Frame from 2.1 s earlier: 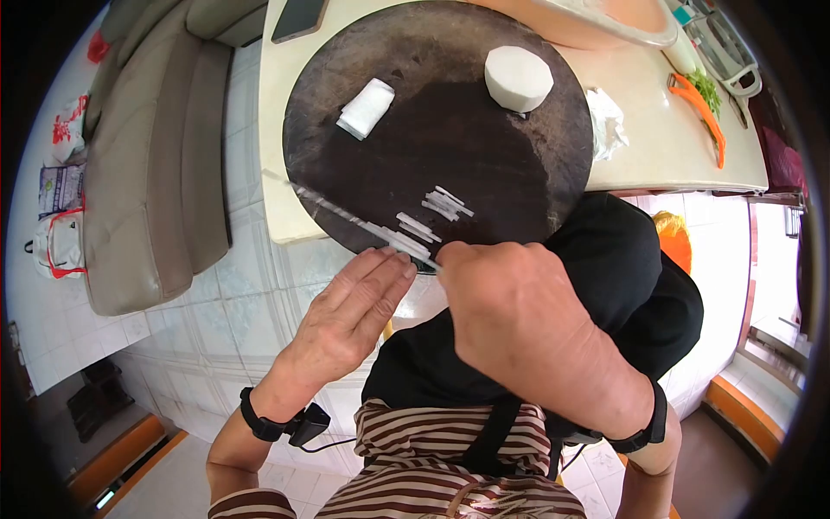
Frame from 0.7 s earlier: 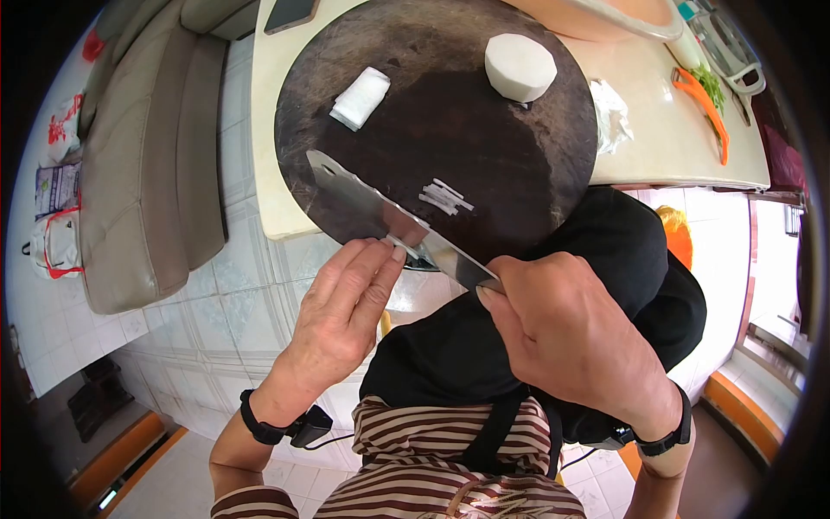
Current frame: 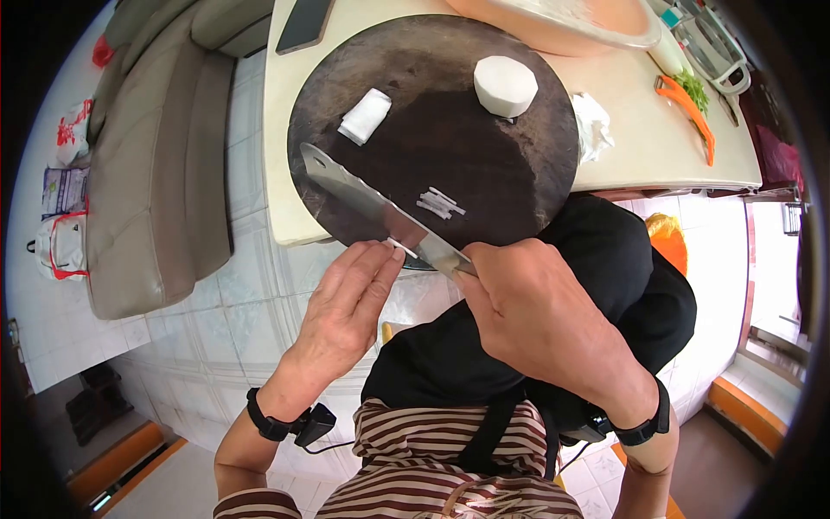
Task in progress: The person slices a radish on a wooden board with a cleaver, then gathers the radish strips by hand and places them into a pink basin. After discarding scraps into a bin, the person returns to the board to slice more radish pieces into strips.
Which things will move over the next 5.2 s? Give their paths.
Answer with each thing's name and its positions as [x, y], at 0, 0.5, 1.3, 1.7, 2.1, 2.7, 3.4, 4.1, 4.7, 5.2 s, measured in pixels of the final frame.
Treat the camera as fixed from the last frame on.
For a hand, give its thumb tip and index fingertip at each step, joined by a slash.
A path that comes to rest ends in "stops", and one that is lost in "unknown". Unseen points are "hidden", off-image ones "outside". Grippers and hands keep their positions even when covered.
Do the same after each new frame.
steel cleaver: [383, 214] [384, 232] [401, 221] [399, 222] [395, 220] [389, 227] [395, 218] [399, 218] [393, 228] [397, 239]
left hand: [374, 290]/[398, 253] [379, 292]/[397, 254] [370, 290]/[399, 247] [369, 287]/[390, 249] [366, 287]/[390, 247] [364, 283]/[387, 240] stops
right hand: [485, 292]/[496, 296] [477, 298]/[479, 295] [500, 304]/[501, 295] [499, 302]/[500, 293] [483, 287]/[485, 279] [492, 303]/[493, 295] [493, 299]/[494, 292] [490, 298]/[491, 291] [480, 293]/[480, 286] [486, 321]/[489, 307]

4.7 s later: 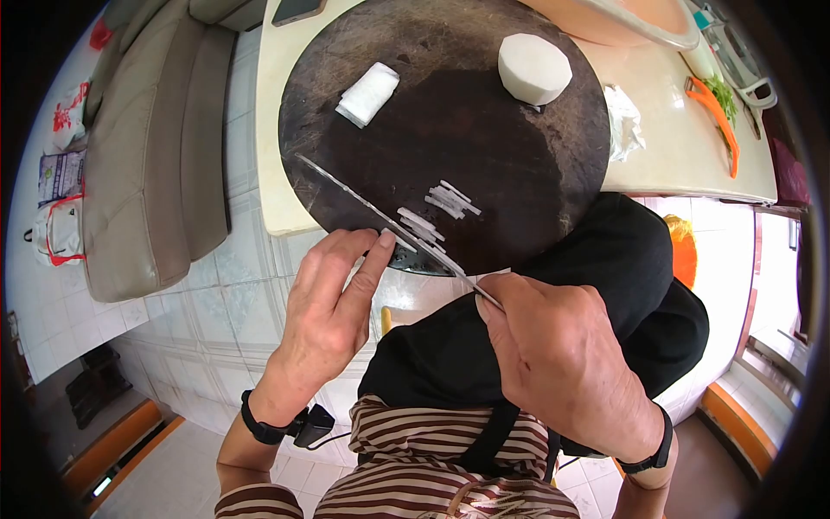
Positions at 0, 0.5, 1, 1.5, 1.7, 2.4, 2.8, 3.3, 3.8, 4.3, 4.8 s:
steel cleaver: [398, 228] [402, 242] [401, 248] [403, 256] [400, 258] [370, 246] [483, 179] [471, 230] [551, 266] [514, 287] [480, 289]
bunch of white radish strips: [437, 213] [437, 213] [437, 213] [437, 213] [437, 213] [437, 213] [437, 213] [397, 243] [419, 240] [428, 223] [429, 215]
left hand: [359, 283]/[387, 238] [363, 282]/[388, 240] [367, 280]/[389, 240] [369, 283]/[385, 246] [371, 284]/[383, 249] [361, 282]/[378, 254] [366, 260]/[380, 215] [299, 226]/[366, 191] [309, 212]/[344, 155] [360, 235]/[365, 177] [358, 237]/[349, 166]
right hand: [495, 310]/[495, 302] [499, 342]/[504, 327] [512, 350]/[512, 335] [508, 341]/[504, 322] [508, 352]/[511, 343] [486, 335]/[482, 325] [536, 307]/[552, 322] [496, 326]/[480, 330] [556, 343]/[540, 356] [530, 361]/[525, 383] [499, 362]/[495, 384]

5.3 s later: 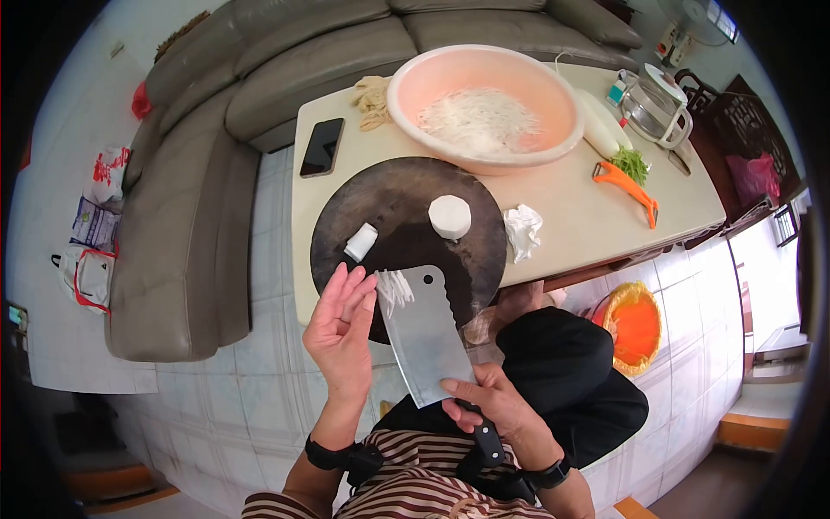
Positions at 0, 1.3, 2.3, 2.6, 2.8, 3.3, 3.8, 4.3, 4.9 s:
steel cleaver: [425, 336] [519, 123] [527, 179] [547, 181] [550, 171] [549, 178] [515, 191] [460, 308] [458, 304]
stack of white radish slices: [361, 241] [361, 241] [361, 241] [361, 241] [361, 241] [361, 241] [361, 241] [354, 244] [350, 278]
left hand: [368, 296]/[344, 263] [366, 292]/[363, 273] [375, 289]/[375, 270] [375, 289]/[375, 272] [375, 289]/[375, 272] [377, 289]/[377, 272] [354, 266]/[343, 240] [358, 255]/[351, 228] [337, 273]/[341, 269]
right hand: [447, 383]/[445, 398] [544, 170]/[549, 183] [580, 241]/[579, 193] [588, 249]/[581, 230] [569, 232]/[567, 248] [583, 223]/[581, 232] [545, 246]/[543, 266] [490, 362]/[494, 372] [486, 358]/[496, 364]

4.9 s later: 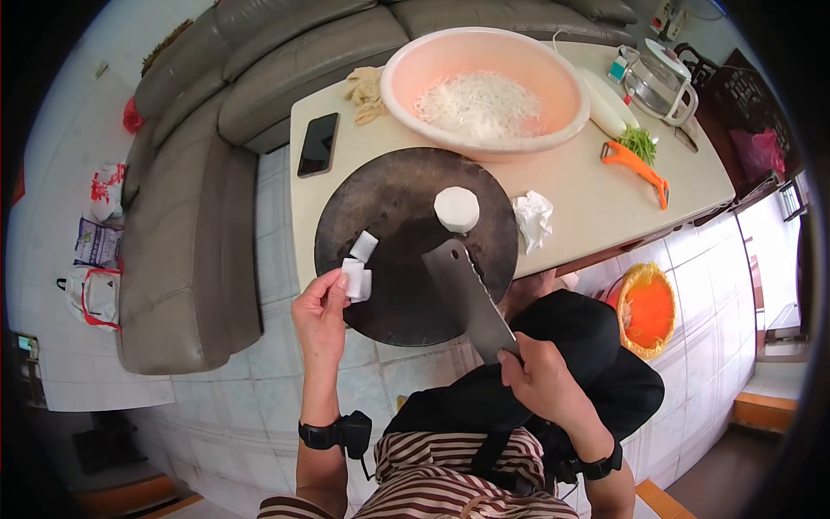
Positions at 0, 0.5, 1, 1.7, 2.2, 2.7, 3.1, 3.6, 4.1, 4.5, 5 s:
steel cleaver: [471, 302] [473, 303] [472, 306] [472, 303] [470, 303] [441, 312] [437, 326] [437, 326] [417, 305] [423, 314] [428, 320]
stack of white radish slices: [357, 280] [356, 294] [361, 300] [356, 293] stops
thin square radish slice: [351, 276] [344, 299] [361, 308] [428, 319] [418, 311] [433, 328] [442, 309] [443, 312] stops
left hand: [342, 278]/[346, 272] [334, 298]/[337, 292] [355, 309]/[351, 287] [419, 321]/[409, 302] [417, 324]/[410, 300] [438, 347]/[431, 330] [419, 356]/[428, 339] [418, 358]/[423, 346] [423, 350]/[428, 335] stops
right hand: [502, 357]/[513, 362] [503, 357]/[516, 361] [502, 360]/[513, 361] [501, 362]/[509, 360] [501, 363]/[506, 352] [500, 375]/[491, 336] [507, 383]/[489, 334] [509, 380]/[490, 328] [485, 358]/[474, 315] [494, 364]/[480, 323] [499, 369]/[487, 330]

